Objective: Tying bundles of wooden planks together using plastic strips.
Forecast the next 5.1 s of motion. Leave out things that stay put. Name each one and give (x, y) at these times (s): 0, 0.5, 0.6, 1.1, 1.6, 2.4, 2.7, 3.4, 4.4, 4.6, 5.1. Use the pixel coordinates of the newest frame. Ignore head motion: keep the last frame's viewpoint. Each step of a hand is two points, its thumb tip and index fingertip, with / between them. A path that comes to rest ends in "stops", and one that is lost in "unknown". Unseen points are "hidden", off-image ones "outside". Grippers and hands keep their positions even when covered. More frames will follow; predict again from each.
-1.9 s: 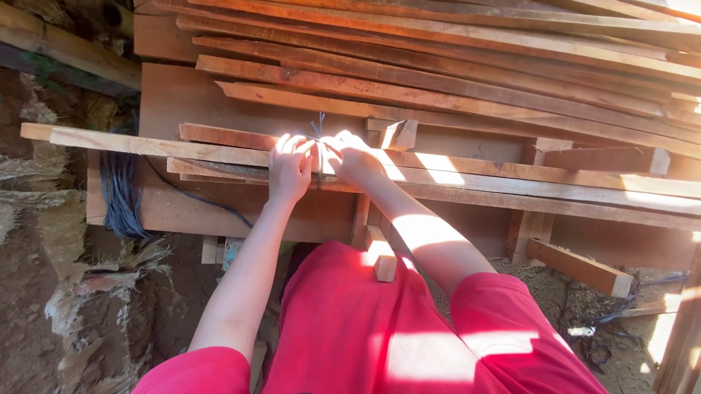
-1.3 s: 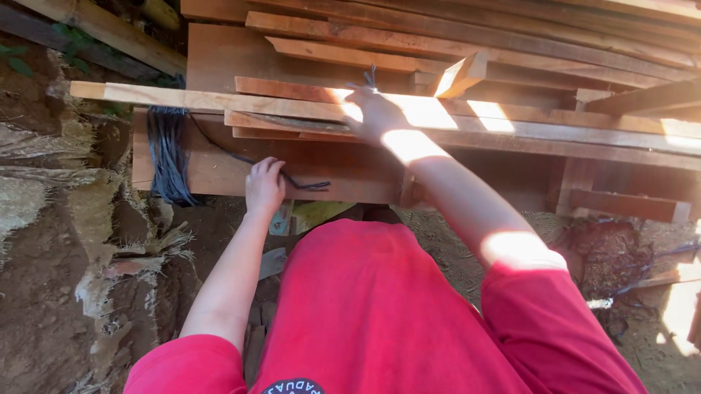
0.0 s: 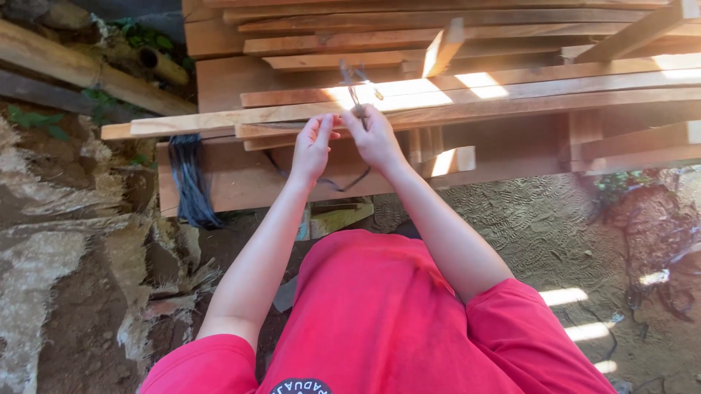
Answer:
black plastic strip: (353, 153) (595, 131) (614, 112) (599, 74) (590, 64) (591, 67) (591, 71) (528, 72) (501, 152) (497, 144) (520, 147)
left hand: (329, 118)/(339, 118) (536, 88)/(529, 84) (565, 90)/(555, 76) (516, 136)/(521, 80) (521, 137)/(527, 81) (521, 138)/(526, 83) (521, 139)/(527, 83) (525, 137)/(526, 83) (525, 78)/(521, 75) (518, 83)/(510, 85) (556, 83)/(521, 97)
right hand: (351, 113)/(351, 128) (580, 84)/(569, 90) (593, 85)/(580, 90) (575, 85)/(573, 85) (570, 88)/(568, 88) (572, 90)/(569, 89) (572, 90)/(570, 89) (522, 86)/(523, 88) (507, 151)/(498, 153) (514, 142)/(505, 145) (520, 134)/(509, 139)

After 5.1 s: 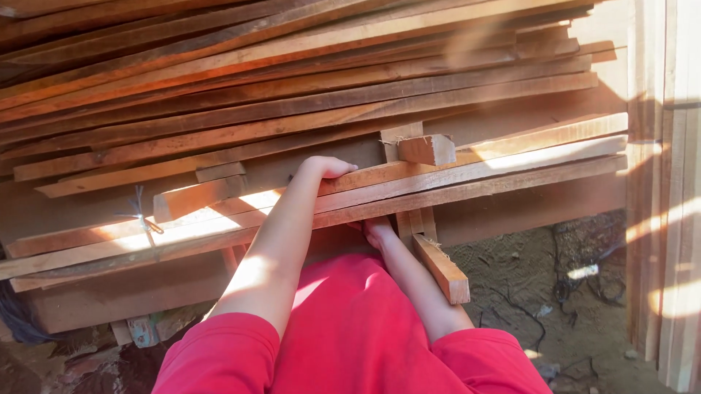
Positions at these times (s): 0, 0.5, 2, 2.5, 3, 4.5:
black plastic strip: (353, 224) hidden (366, 183) (358, 162) (355, 151) (358, 163)
left hand: (357, 175)/(340, 177) (352, 169)/(353, 161) (356, 162)/(357, 177) (349, 160)/(359, 177) (351, 154)/(356, 168) (349, 164)/(348, 161)
right hand: (364, 198)/(359, 198) (353, 210)/(353, 221) (352, 157)/(360, 146) (337, 94)/(342, 89) (345, 186)/(360, 171) (363, 171)/(354, 171)

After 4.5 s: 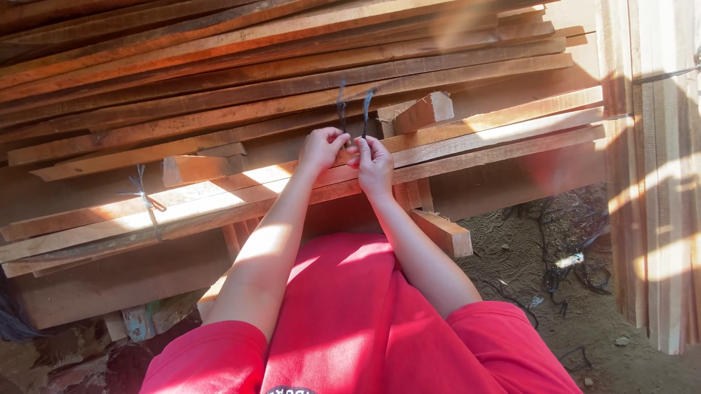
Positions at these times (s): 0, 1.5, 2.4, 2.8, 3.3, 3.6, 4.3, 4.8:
black plastic strip: (357, 137) (354, 108) (342, 115) (341, 118) (338, 116) (337, 117) (346, 124) (349, 131)
left hand: (347, 139)/(346, 137) (346, 127)/(351, 130) (347, 114)/(349, 117) (342, 114)/(344, 117) (355, 120)/(353, 124) (359, 121)/(357, 125) (347, 125)/(349, 141) (348, 131)/(348, 139)
right hand: (364, 142)/(355, 141) (344, 62)/(337, 67) (350, 129)/(349, 124) (360, 140)/(355, 138) (349, 141)/(347, 138) (349, 140)/(348, 140) (349, 134)/(347, 134) (357, 130)/(353, 132)

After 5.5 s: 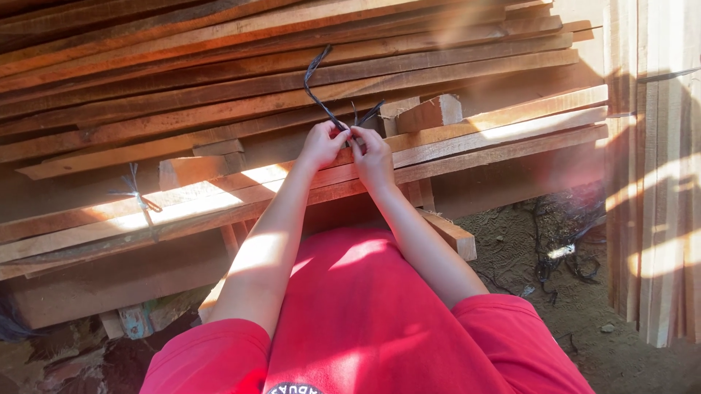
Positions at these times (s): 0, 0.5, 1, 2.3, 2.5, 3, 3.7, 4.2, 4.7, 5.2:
black plastic strip: (346, 131) (344, 136) (349, 142) (350, 141) (352, 143) (355, 141) (359, 137) (352, 138) (356, 134) (355, 126)
left hand: (349, 136)/(349, 134) (348, 140)/(348, 140) (348, 139)/(346, 137) (350, 138)/(346, 134) (353, 140)/(349, 137) (357, 140)/(354, 139) (364, 148)/(364, 139) (364, 144)/(361, 139) (362, 136)/(360, 138) (366, 123)/(361, 135)
right hand: (353, 142)/(351, 131) (356, 142)/(350, 141) (351, 147)/(351, 154) (354, 148)/(352, 148) (361, 147)/(355, 148) (370, 143)/(367, 155) (369, 132)/(368, 141) (373, 127)/(369, 107) (371, 134)/(370, 142) (361, 152)/(368, 168)

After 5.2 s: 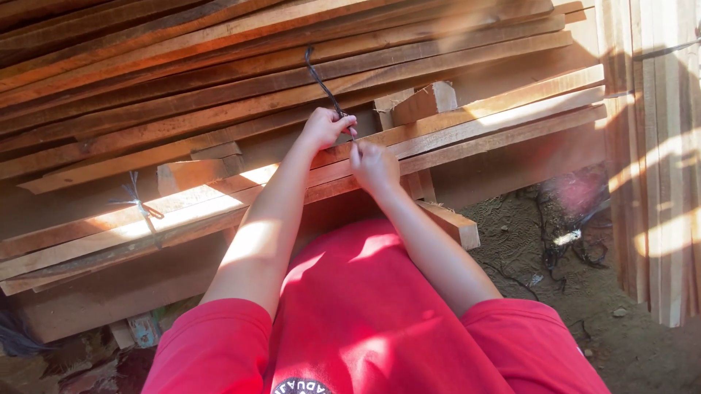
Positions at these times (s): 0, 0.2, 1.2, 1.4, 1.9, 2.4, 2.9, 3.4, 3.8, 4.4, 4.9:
left hand: (358, 120)/(354, 133) (354, 122)/(352, 134) (348, 130)/(349, 139) (348, 129)/(346, 135) (350, 129)/(354, 138) (354, 140)/(353, 142) (357, 139)/(355, 144) (346, 127)/(352, 134) (349, 125)/(353, 131) (346, 133)/(352, 134) (345, 126)/(350, 129)
right hand: (354, 151)/(363, 166) (357, 160)/(364, 176) (360, 156)/(358, 163) (361, 129)/(349, 135) (349, 157)/(352, 168) (344, 159)/(348, 165) (344, 159)/(348, 164) (344, 159)/(347, 164) (343, 158)/(347, 164) (351, 122)/(349, 141) (351, 155)/(352, 171)

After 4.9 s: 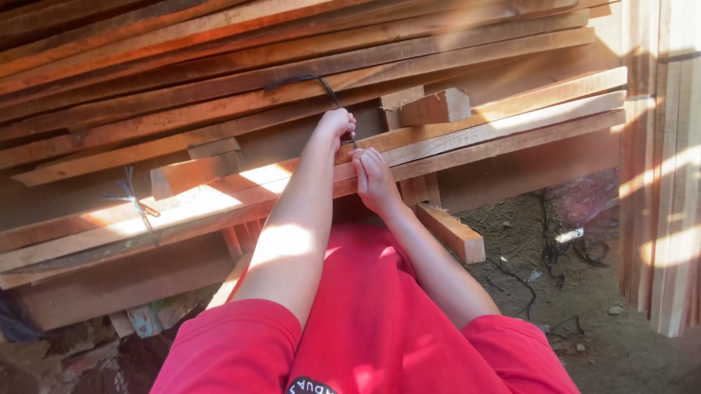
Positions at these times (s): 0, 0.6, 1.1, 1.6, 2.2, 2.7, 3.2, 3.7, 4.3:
left hand: (351, 118)/(357, 121) (345, 96)/(354, 107) (349, 138)/(358, 131) (355, 138)/(359, 129) stops
right hand: (356, 156)/(357, 172) (360, 127)/(352, 126) (353, 126)/(354, 141) (361, 121)/(360, 130) (364, 135)/(361, 130) (361, 129)/(357, 127) (369, 132)/(369, 135) (362, 135)/(368, 142) (370, 133)/(373, 135)

